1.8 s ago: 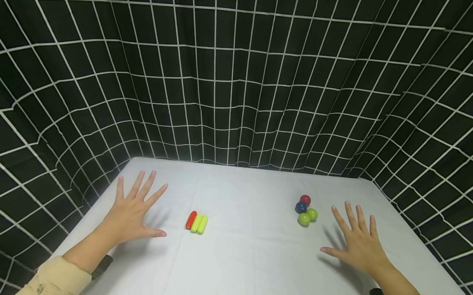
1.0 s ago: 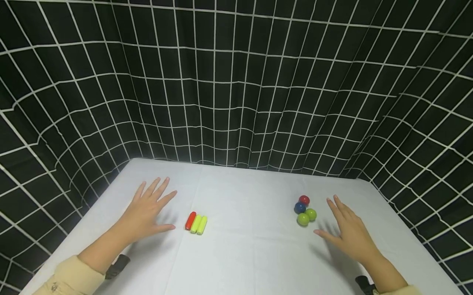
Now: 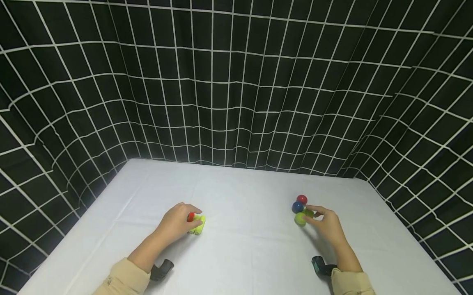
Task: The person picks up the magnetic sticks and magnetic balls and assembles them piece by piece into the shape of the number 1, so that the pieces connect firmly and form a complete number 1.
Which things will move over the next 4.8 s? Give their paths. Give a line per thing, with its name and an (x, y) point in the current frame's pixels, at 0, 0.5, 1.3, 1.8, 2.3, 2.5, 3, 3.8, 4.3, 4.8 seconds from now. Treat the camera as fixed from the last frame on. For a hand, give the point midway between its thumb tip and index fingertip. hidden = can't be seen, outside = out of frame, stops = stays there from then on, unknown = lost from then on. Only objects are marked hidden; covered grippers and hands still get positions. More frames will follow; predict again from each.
yellow-green magnetic stick: (200, 225) (201, 224) (203, 224) (206, 226) (212, 221) (216, 221) (231, 225) (250, 227) stops
left hand: (205, 219) (207, 222) (209, 226) (211, 228) (218, 223) (223, 223) (238, 226) (255, 229) stops
right hand: (309, 212) (308, 215) (305, 218) (304, 220) stops

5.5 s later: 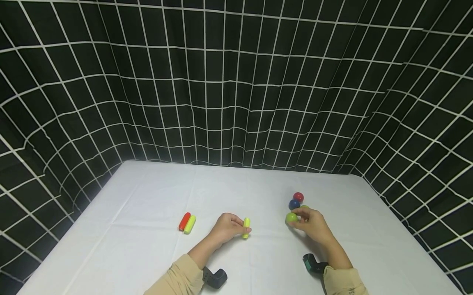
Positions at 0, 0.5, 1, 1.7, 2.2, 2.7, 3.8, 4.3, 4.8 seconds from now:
green magnetic ball: (291, 219) (277, 214) (268, 213) (257, 210) (250, 209) (247, 209) stops
right hand: (295, 218) (281, 214) (272, 213) (260, 210) (253, 209) (250, 209) (249, 210) (251, 209) (263, 206)

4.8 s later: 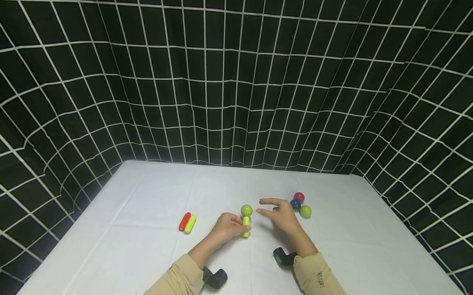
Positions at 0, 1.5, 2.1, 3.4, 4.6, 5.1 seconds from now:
green magnetic ball: (306, 211) (306, 211) (305, 212) (305, 213) (300, 219) (288, 223)
right hand: (263, 206) (309, 205) (312, 209) (312, 212) (304, 219) (293, 223)

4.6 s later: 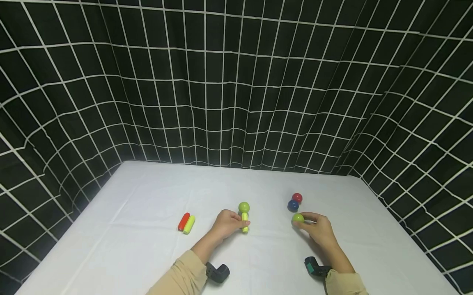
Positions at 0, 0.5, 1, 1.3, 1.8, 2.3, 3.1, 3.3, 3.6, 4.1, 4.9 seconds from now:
green magnetic ball: (298, 219) (287, 223) (272, 227) (261, 232) (247, 239) stops
left hand: (251, 225) (250, 225) (250, 225) (250, 225) (250, 224) (250, 224) (250, 224) (251, 224) (251, 224) (246, 222) (200, 216)
right hand: (302, 219) (291, 222) (275, 227) (264, 232) (250, 239) stops

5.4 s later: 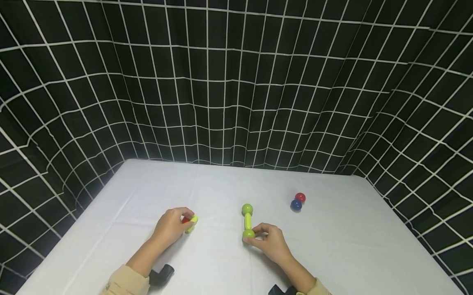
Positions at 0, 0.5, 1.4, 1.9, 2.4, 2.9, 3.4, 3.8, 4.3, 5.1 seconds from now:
yellow-green magnetic stick: (248, 221) (248, 222) (248, 220) (247, 219) (246, 216) (245, 216) (245, 213) stops
yellow-green magnetic stick: (191, 224) (195, 224) (197, 225) (203, 228) (212, 231) (217, 232) (231, 239) (237, 241) stops
green magnetic ball: (248, 235) (249, 236) (249, 234) (247, 233) (247, 230) (246, 229) (245, 226) stops
left hand: (198, 221) (200, 226) (201, 227) (209, 229) (220, 231) (223, 233) (238, 238) (244, 241) stops
right hand: (252, 236) (252, 236) (252, 234) (251, 233) (250, 230) (250, 229) (250, 225) stops

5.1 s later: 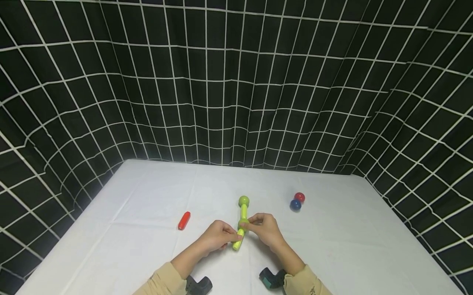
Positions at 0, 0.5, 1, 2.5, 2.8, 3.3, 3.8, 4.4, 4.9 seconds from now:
right hand: (248, 224) (248, 225) (248, 225) (267, 210) (281, 204) (297, 200) (300, 202) (302, 204) (298, 208)

